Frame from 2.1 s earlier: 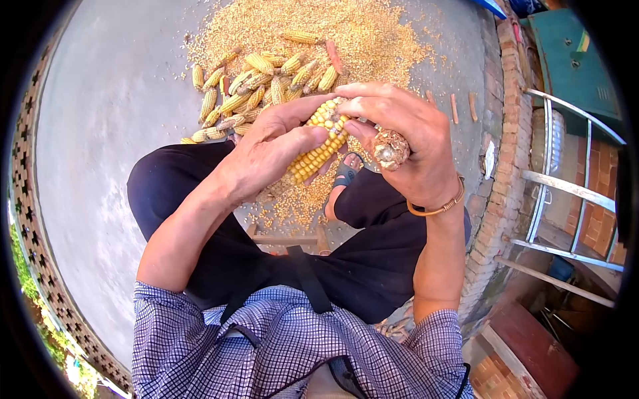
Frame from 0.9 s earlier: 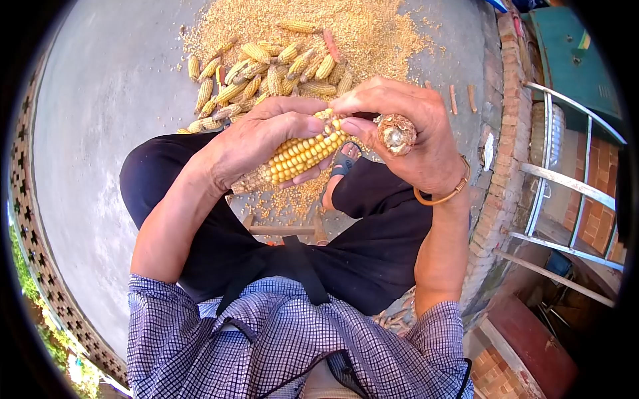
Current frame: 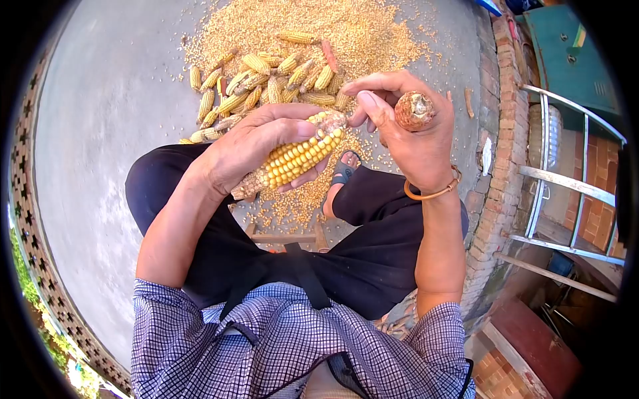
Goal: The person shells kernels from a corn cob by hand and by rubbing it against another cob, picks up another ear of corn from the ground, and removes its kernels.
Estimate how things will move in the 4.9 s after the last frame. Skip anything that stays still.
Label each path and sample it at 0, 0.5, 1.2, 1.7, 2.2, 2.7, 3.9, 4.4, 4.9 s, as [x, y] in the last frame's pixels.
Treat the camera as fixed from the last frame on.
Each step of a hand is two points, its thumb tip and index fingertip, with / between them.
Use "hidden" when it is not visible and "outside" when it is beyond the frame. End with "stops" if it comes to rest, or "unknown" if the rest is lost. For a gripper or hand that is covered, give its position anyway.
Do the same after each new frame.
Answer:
yellow ear of corn: [297, 156] [295, 150] [312, 134] [302, 120] [302, 119] [307, 120] [293, 96] [300, 97] [303, 96]
bare reddish corn cob: [413, 114] [383, 132] [400, 121] [377, 125] [347, 130] [401, 110] [338, 148] [336, 147] [342, 150]
left hand: [309, 124]/[328, 121] [305, 112]/[323, 103] [327, 133]/[334, 94] [322, 129]/[319, 78] [316, 131]/[319, 79] [312, 110]/[331, 77] [264, 59]/[296, 35] [275, 57]/[307, 42] [278, 55]/[309, 39]
right hand: [360, 97]/[354, 88] [332, 130]/[337, 105] [349, 106]/[351, 90] [331, 120]/[333, 85] [335, 112]/[326, 87] [366, 81]/[364, 68] [290, 143]/[292, 132] [289, 145]/[300, 133] [290, 142]/[302, 132]

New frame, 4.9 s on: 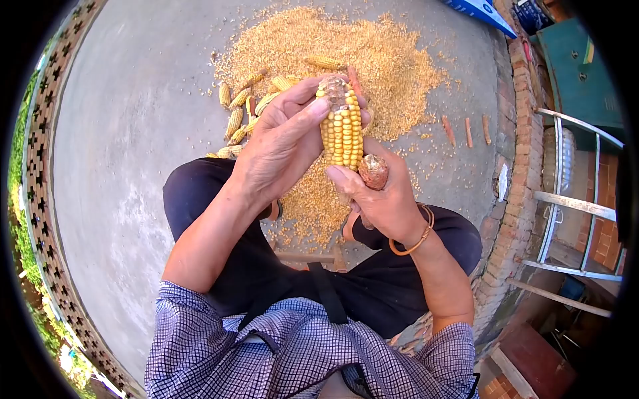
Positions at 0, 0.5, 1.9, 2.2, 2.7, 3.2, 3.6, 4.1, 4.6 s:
yellow ear of corn: [341, 132] [335, 145] [343, 126] [351, 122] [349, 122] [358, 119] [351, 118] stops
bare reddish corn cob: [372, 182] [373, 190] [369, 175] [380, 168] [379, 170] [382, 191] [378, 186] [377, 178] [376, 184]
left hand: [324, 96]/[347, 78] [317, 108]/[338, 82] [318, 106]/[337, 74] [319, 97]/[347, 75] [323, 96]/[348, 76] [323, 93]/[354, 75] [330, 105]/[351, 76] [335, 96]/[358, 77] [313, 78]/[356, 78]
right hand: [329, 172]/[338, 163] [339, 178]/[326, 165] [341, 165]/[357, 136] [345, 161]/[359, 138] [346, 159]/[362, 129] [378, 139]/[352, 131] [371, 144]/[346, 132] [341, 159]/[341, 145] [359, 153]/[339, 143]

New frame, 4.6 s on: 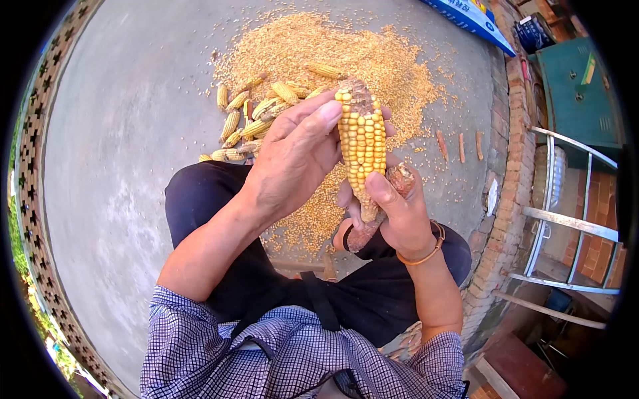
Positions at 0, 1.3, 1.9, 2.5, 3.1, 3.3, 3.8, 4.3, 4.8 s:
yellow ear of corn: [361, 143] [351, 139] [361, 135] [369, 132] [368, 134] [370, 134] [368, 136] [364, 137] [365, 155]
bare reddish corn cob: [383, 204] [382, 197] [381, 197] [396, 187] [387, 199] [385, 200] [375, 203] [379, 204] [418, 186]
left hand: [332, 96]/[370, 98] [344, 113]/[355, 81] [352, 105]/[367, 83] [345, 91]/[375, 85] [356, 104]/[381, 92] [358, 103]/[382, 91] [360, 102]/[381, 99] [343, 86]/[378, 93] [354, 109]/[375, 110]
right hand: [371, 175]/[348, 161] [341, 181]/[350, 165] [341, 174]/[354, 166] [359, 166]/[380, 150] [367, 163]/[365, 163] [359, 166]/[360, 158] [351, 165]/[352, 158] [362, 163]/[352, 161] [383, 149]/[400, 130]

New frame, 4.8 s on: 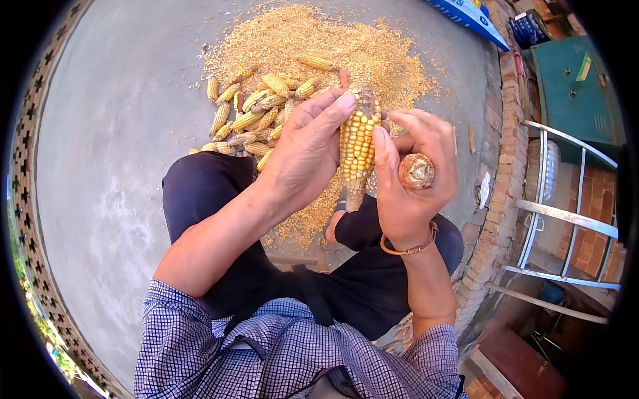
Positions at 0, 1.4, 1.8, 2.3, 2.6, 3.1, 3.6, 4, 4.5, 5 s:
yellow ear of corn: [358, 143] [369, 156] [367, 165] [365, 165] [366, 168] [365, 170] [359, 170] [354, 171] [352, 174] [351, 175]
bare reddish corn cob: [414, 174] [427, 159] [421, 165] [409, 166] [415, 162] [433, 161] [412, 189] [399, 193] stops
left hand: [348, 96]/[369, 97] [358, 118]/[381, 108] [357, 118]/[380, 114] [359, 124]/[381, 122] [359, 124]/[382, 125] [360, 120]/[387, 126] [360, 125]/[381, 128] [361, 131]/[380, 130] stops
right hand: [377, 136]/[395, 117] [388, 134]/[400, 129] [392, 137]/[398, 131] [391, 142]/[398, 141] [389, 158]/[400, 142] [398, 142]/[402, 146] [385, 169]/[380, 143] [382, 175]/[380, 146] [383, 174]/[383, 153] [376, 176]/[374, 147]

